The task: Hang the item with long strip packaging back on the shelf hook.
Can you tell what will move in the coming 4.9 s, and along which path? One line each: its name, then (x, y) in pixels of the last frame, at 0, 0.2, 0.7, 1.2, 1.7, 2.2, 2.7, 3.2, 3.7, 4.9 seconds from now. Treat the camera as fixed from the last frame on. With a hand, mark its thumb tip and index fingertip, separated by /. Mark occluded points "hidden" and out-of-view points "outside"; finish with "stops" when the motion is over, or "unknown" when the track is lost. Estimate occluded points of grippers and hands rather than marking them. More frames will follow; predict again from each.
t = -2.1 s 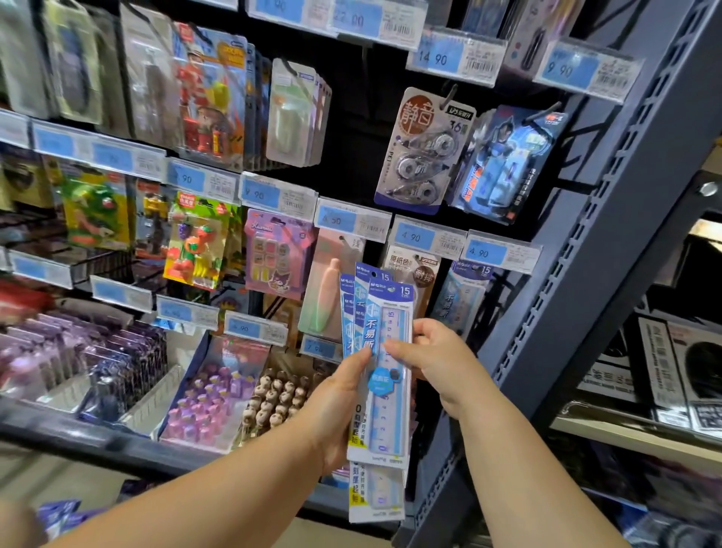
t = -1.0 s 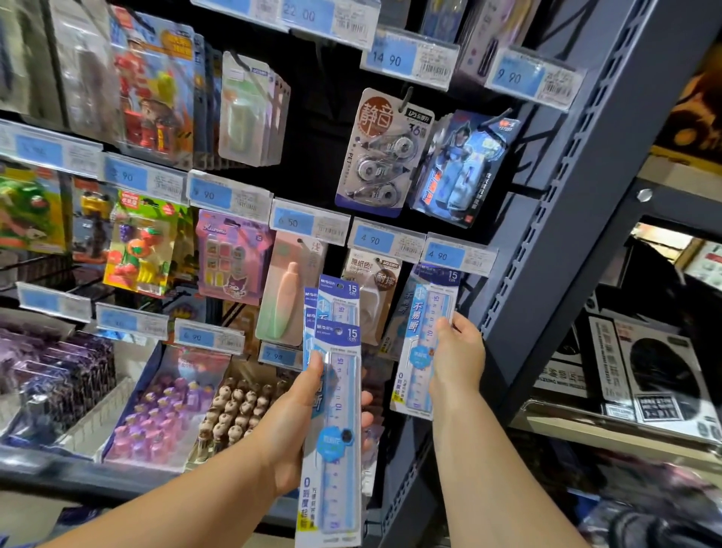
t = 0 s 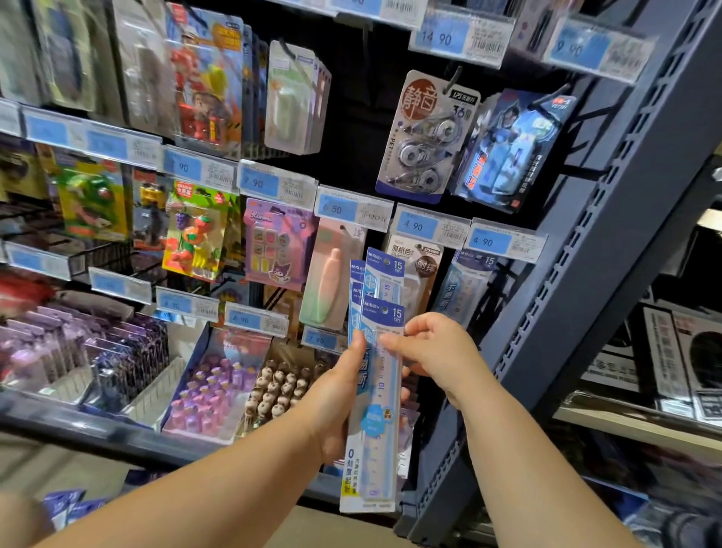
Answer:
blue packaged 15 cm ruler: (375, 404) (373, 404) (399, 371) (470, 334) (462, 326) (460, 323) (459, 292) (459, 292) hidden hidden
blue packaged 15 cm ruler: (384, 282) (378, 282) (364, 346) (376, 345) (386, 338) (382, 338) (382, 340) (397, 345) (461, 336) (456, 323)
blue packaged 15 cm ruler: hidden hidden hidden (382, 446) (380, 439) (375, 441) (366, 452) (370, 391) (383, 391) (379, 376)
left hand: (366, 331)/(402, 357) (360, 330)/(401, 362) (386, 364)/(395, 371) (358, 332)/(394, 357) (363, 328)/(402, 356) (360, 327)/(398, 354) (363, 331)/(401, 355) (364, 333)/(403, 351) (370, 333)/(409, 362) (354, 320)/(403, 351)
right hand: (377, 338)/(399, 334) (379, 333)/(390, 347) (394, 340)/(391, 329) (479, 309)/(487, 309) (476, 303)/(484, 296) (478, 301)/(480, 300) (393, 305)/(400, 317) (398, 321)/(397, 323) (472, 319)/(463, 313) (476, 307)/(474, 306)

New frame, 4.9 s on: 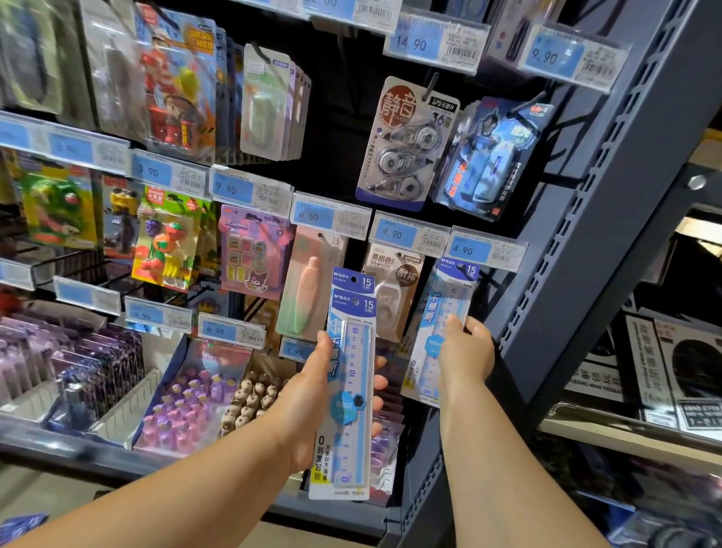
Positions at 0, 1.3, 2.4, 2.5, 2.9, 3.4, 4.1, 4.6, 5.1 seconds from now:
blue packaged 15 cm ruler: (438, 333) (442, 299) hidden hidden hidden hidden hidden hidden hidden
blue packaged 15 cm ruler: (345, 395) (388, 382) (443, 306) (443, 306) (443, 306) hidden hidden hidden hidden
blue packaged 15 cm ruler: (353, 282) (338, 363) (358, 365) (356, 360) (411, 359) (451, 340) (448, 326) (437, 310) hidden
left hand: (329, 332)/(382, 364) (365, 375)/(374, 367) (350, 342)/(389, 367) (349, 337)/(387, 364) (394, 361)/(399, 377) (429, 340)/(428, 337) (407, 353)/(413, 340) (235, 437)/(241, 430) outside
right hand: (458, 316)/(456, 315) (383, 356)/(380, 336) (448, 315)/(468, 303) (420, 310)/(423, 305) (422, 338)/(417, 329) (461, 319)/(460, 311) (461, 321)/(461, 319) (322, 345)/(324, 350) (113, 530)/(140, 522)

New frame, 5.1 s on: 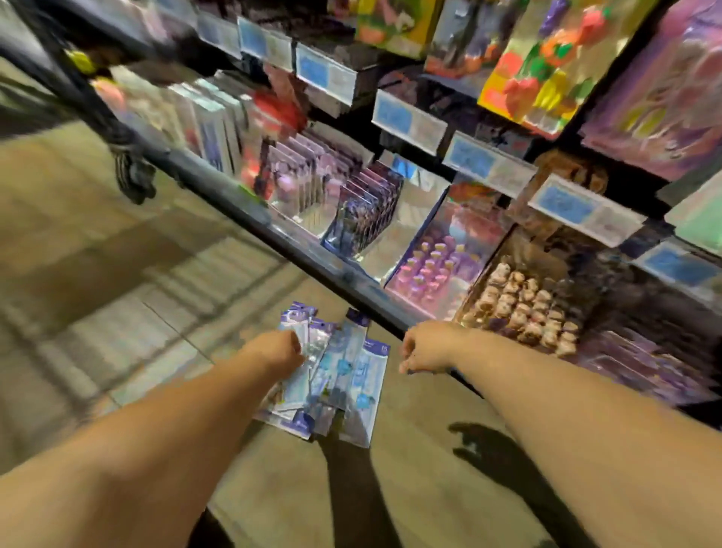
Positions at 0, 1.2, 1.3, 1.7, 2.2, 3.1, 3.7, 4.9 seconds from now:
blue packaged 15 cm ruler: (344, 359) (336, 354) (335, 354) (331, 354) (315, 355) (325, 336) (386, 214) outside
blue packaged 15 cm ruler: (293, 359) (291, 357) (286, 354) (290, 353) (287, 352) (295, 340) (336, 214) outside
blue packaged 15 cm ruler: hidden hidden hidden hidden (271, 416) (286, 412) (342, 334) (681, 389)
left hand: (299, 353)/(295, 351) (306, 364)/(284, 346) (302, 364)/(283, 349) (302, 362)/(285, 344) (303, 363)/(297, 363) (318, 343)/(313, 345) (363, 215)/(368, 201) outside
right hand: (398, 364)/(411, 364) (322, 376)/(346, 365) (322, 378)/(345, 367) (310, 384)/(342, 360) (302, 380)/(321, 369) (314, 357)/(328, 347) (348, 277)/(394, 237) outside

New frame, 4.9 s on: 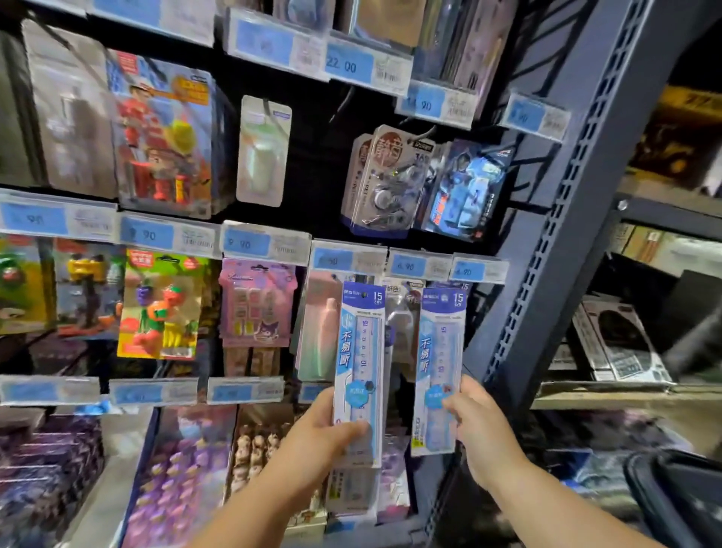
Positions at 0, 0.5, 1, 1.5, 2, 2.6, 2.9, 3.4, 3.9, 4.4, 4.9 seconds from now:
blue packaged 15 cm ruler: (438, 368) (463, 353) (453, 348) (439, 333) (439, 333) (439, 333) (439, 333) (439, 333) (439, 333) (439, 333) hidden
blue packaged 15 cm ruler: (360, 375) (376, 372) (368, 373) (346, 367) (336, 375) (327, 377) (327, 373) (321, 378) (319, 390) (359, 377) (455, 361)
blue packaged 15 cm ruler: hidden hidden hidden hidden hidden hidden hidden (307, 381) (286, 378) (314, 385) (342, 401)
blue packaged 15 cm ruler: (352, 488) (360, 484) (356, 484) (345, 478) (338, 469) (328, 477) (319, 475) (299, 480) (319, 471) (290, 388) (313, 404)
left hand: (362, 427)/(365, 390) (372, 423)/(373, 386) (365, 421)/(368, 388) (359, 407)/(361, 379) (351, 416)/(356, 379) (313, 376)/(350, 379) (317, 380)/(359, 381) (304, 379)/(354, 394) (316, 385)/(344, 381) (336, 399)/(350, 386) (358, 404)/(358, 385)
right hand: (440, 401)/(427, 381) (468, 364)/(461, 356) (462, 359)/(457, 340) (386, 357)/(386, 365) (338, 383)/(345, 385) (346, 372)/(349, 352) (348, 368)/(350, 348) (344, 370)/(342, 351) (343, 381)/(345, 375) (374, 369)/(363, 365) (462, 368)/(461, 363)

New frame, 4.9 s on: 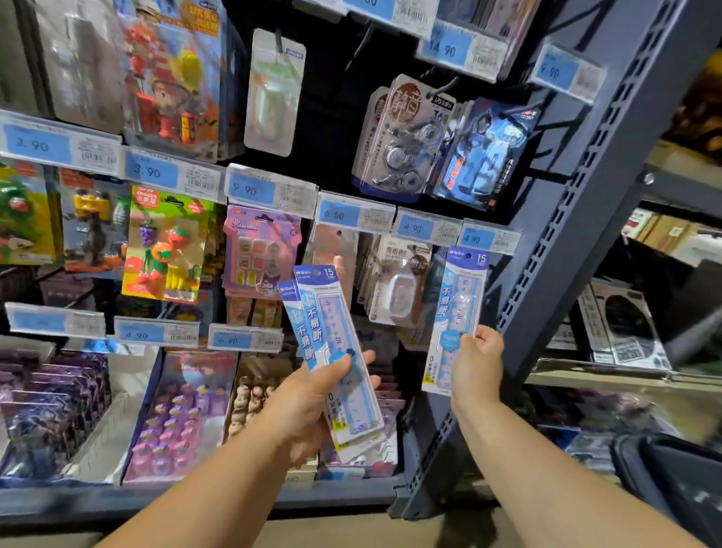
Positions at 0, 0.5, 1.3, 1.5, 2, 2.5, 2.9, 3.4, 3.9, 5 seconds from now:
blue packaged 15 cm ruler: (455, 322) (451, 316) (450, 291) (450, 291) (450, 291) hidden hidden hidden hidden hidden
blue packaged 15 cm ruler: (338, 354) (356, 355) (350, 353) (353, 353) (384, 351) (458, 326) (464, 324) (449, 313) (448, 289) hidden
blue packaged 15 cm ruler: (310, 356) (325, 347) (319, 341) (325, 341) (350, 374) (359, 384) (356, 376) (355, 369) (384, 361) (458, 317)
left hand: (355, 359)/(357, 343) (373, 374)/(365, 355) (357, 370)/(360, 355) (365, 372)/(364, 355) (356, 348)/(382, 349) (380, 383)/(375, 363) (370, 383)/(372, 355) (363, 382)/(372, 367) (384, 376)/(391, 364) (443, 325)/(445, 327)
right hand: (462, 337)/(461, 332) (468, 334)/(466, 328) (452, 314)/(461, 320) (402, 311)/(396, 324) (388, 333)/(382, 329) (471, 312)/(468, 302) (477, 309)/(475, 298) (462, 304)/(481, 308) (397, 340)/(394, 336) (477, 294)/(481, 293)

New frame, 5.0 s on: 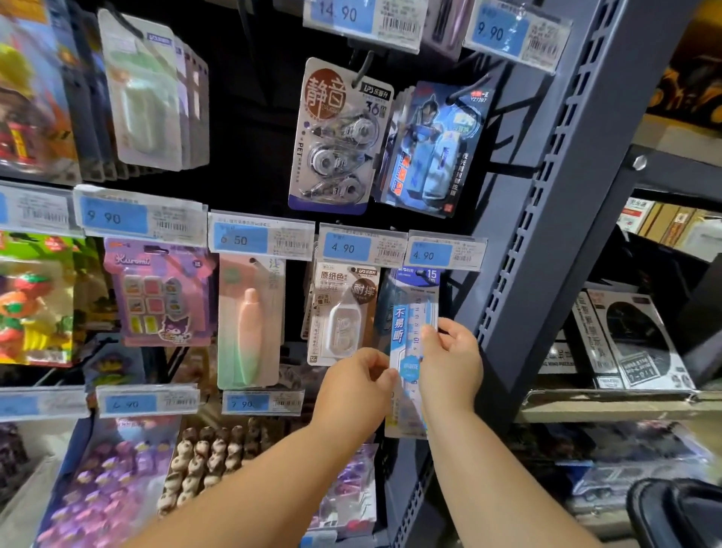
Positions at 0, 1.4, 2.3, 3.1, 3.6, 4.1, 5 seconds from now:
left hand: (391, 365)/(395, 368) outside outside outside outside outside outside
right hand: (433, 321)/(439, 319) outside outside outside outside outside outside

